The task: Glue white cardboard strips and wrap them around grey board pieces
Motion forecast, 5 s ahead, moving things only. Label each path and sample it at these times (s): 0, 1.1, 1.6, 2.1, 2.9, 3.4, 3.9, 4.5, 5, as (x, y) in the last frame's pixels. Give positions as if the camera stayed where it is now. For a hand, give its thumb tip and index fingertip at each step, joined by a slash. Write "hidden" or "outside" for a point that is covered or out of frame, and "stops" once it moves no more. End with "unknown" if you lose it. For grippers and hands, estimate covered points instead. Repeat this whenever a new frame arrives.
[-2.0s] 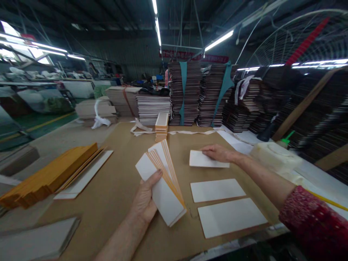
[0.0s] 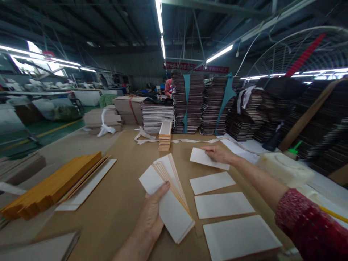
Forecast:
bunch of white strips with orange edges: (167, 197) (174, 199) (167, 195) (169, 197) (168, 195) (166, 210) outside outside outside
white cardboard strip: (209, 159) (205, 174) stops
white cardboard strip: hidden hidden (192, 161) (197, 154) (200, 161) stops
white cardboard strip: hidden hidden hidden hidden hidden hidden (164, 200) outside outside
left hand: (171, 183)/(165, 176) (176, 187)/(174, 173) (170, 181)/(164, 178) (173, 182)/(168, 178) (170, 181)/(167, 175) (162, 199)/(164, 177) (84, 247)/(91, 226) outside outside
right hand: (201, 150)/(200, 148) (182, 170)/(178, 178) (193, 144)/(191, 147) (188, 151)/(188, 150) (179, 153)/(176, 156) (168, 173)/(160, 183) (159, 172)/(159, 177) (121, 244)/(126, 251) outside

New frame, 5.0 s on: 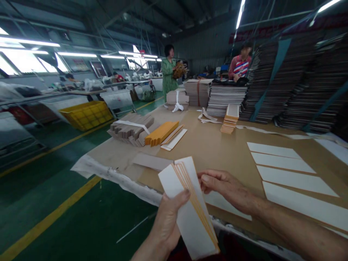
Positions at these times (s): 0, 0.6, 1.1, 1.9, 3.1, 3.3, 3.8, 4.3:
bunch of white strips with orange edges: (188, 207) (174, 212) (175, 213) (178, 210) (187, 201) (183, 199) (189, 196) (194, 193)
white cardboard strip: hidden (221, 161) (214, 176) stops
white cardboard strip: hidden hidden hidden hidden (225, 151) (220, 158) (215, 164) (217, 161)
left hand: (191, 192)/(187, 176) (175, 190)/(169, 184) (175, 193)/(170, 187) (178, 188)/(173, 184) (188, 179)/(184, 172) (185, 179)/(181, 172) (191, 178)/(188, 171) (195, 174)/(191, 165)
right hand: (200, 176)/(195, 185) (213, 148)/(211, 151) (204, 164)/(204, 168) (204, 192)/(204, 172) (223, 137)/(220, 141) (208, 147)/(210, 149) (200, 152)/(201, 156) (195, 164)/(200, 177)

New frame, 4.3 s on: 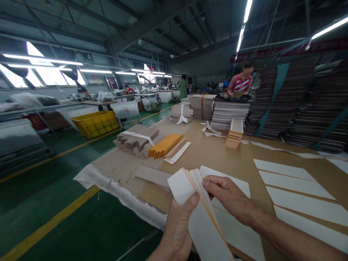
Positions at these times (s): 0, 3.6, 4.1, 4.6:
bunch of white strips with orange edges: (200, 216) (163, 151) (172, 149) (199, 162)
left hand: (201, 194)/(196, 182) (173, 143)/(171, 138) (180, 134)/(180, 136) (211, 142)/(208, 143)

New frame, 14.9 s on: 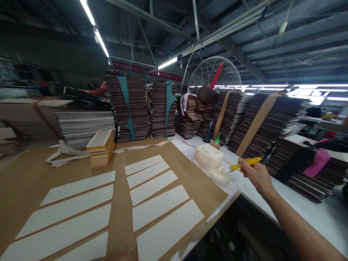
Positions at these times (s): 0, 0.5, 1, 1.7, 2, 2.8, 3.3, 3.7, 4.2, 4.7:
yellow-handled glue brush: (243, 165) hidden hidden (146, 157) (146, 158) (161, 153) (170, 149) (165, 150) (151, 165) (152, 166)

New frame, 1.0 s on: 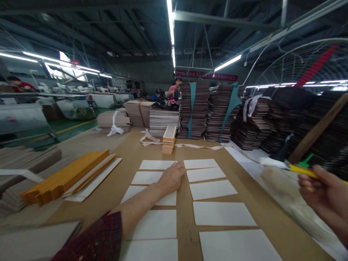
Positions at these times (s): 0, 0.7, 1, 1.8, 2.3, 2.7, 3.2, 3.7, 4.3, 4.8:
yellow-handled glue brush: hidden (203, 156) (202, 157) (216, 156) (228, 154) (223, 155) (208, 165) (208, 166) (230, 163) (237, 161)
left hand: (177, 177)/(187, 175) (181, 180)/(189, 174) (181, 180)/(188, 176) (180, 180)/(188, 175) (179, 179)/(188, 175) (180, 178)/(187, 177) (184, 183)/(189, 186) stops

